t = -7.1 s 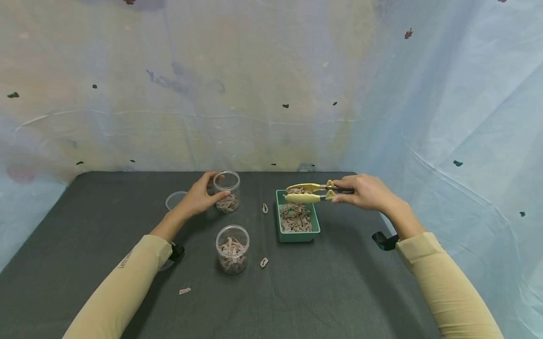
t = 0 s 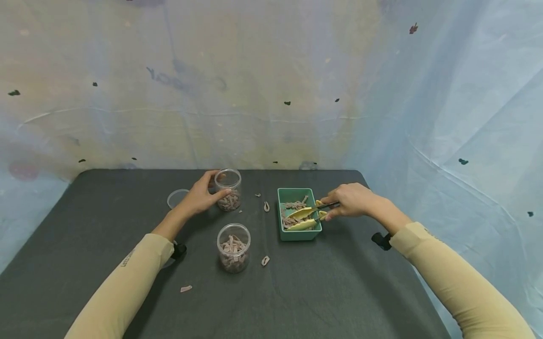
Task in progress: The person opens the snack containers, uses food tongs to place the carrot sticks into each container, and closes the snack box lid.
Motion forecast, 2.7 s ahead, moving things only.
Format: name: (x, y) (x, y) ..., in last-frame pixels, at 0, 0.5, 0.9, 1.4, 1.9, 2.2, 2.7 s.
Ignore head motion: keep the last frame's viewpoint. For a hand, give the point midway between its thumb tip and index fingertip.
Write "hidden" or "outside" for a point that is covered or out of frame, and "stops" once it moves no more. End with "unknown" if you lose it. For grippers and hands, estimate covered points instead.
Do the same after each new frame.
yellow food tongs with black handles: (316, 213) (317, 213) (321, 209) (325, 203) (327, 199) (328, 199) (327, 194)
bunch of pale snack sticks: hidden hidden (294, 214) (297, 206) (298, 201) (298, 200) (297, 195)
right hand: (320, 212) (323, 211) (327, 209) (332, 204) (334, 200) (334, 199) (335, 195)

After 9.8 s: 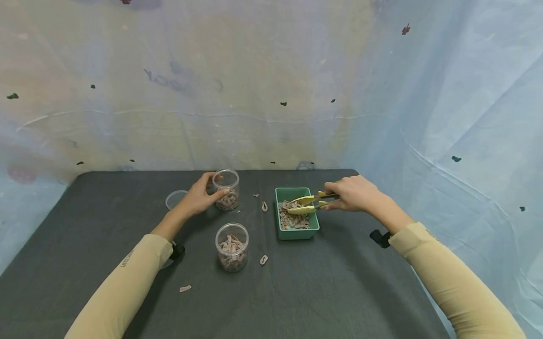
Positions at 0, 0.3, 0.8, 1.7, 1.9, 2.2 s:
yellow food tongs with black handles: (316, 202) (319, 203) (322, 202) (318, 192) (315, 186) (309, 179)
bunch of pale snack sticks: (292, 206) (291, 204) (292, 203) (288, 186) (284, 179) (278, 171)
right hand: (326, 206) (328, 208) (332, 209) (326, 199) (323, 195) (317, 187)

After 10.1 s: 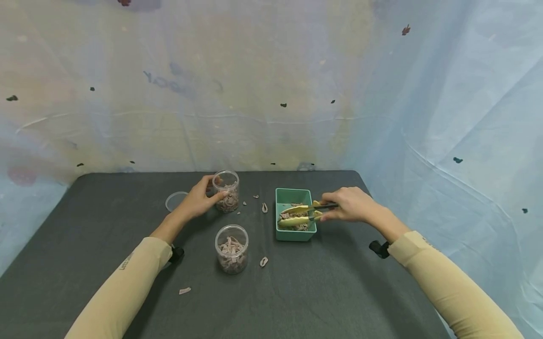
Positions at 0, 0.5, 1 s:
yellow food tongs with black handles: (311, 212) (317, 202) (318, 197)
bunch of pale snack sticks: (289, 217) (292, 203) (292, 199)
right hand: (320, 218) (325, 207) (327, 204)

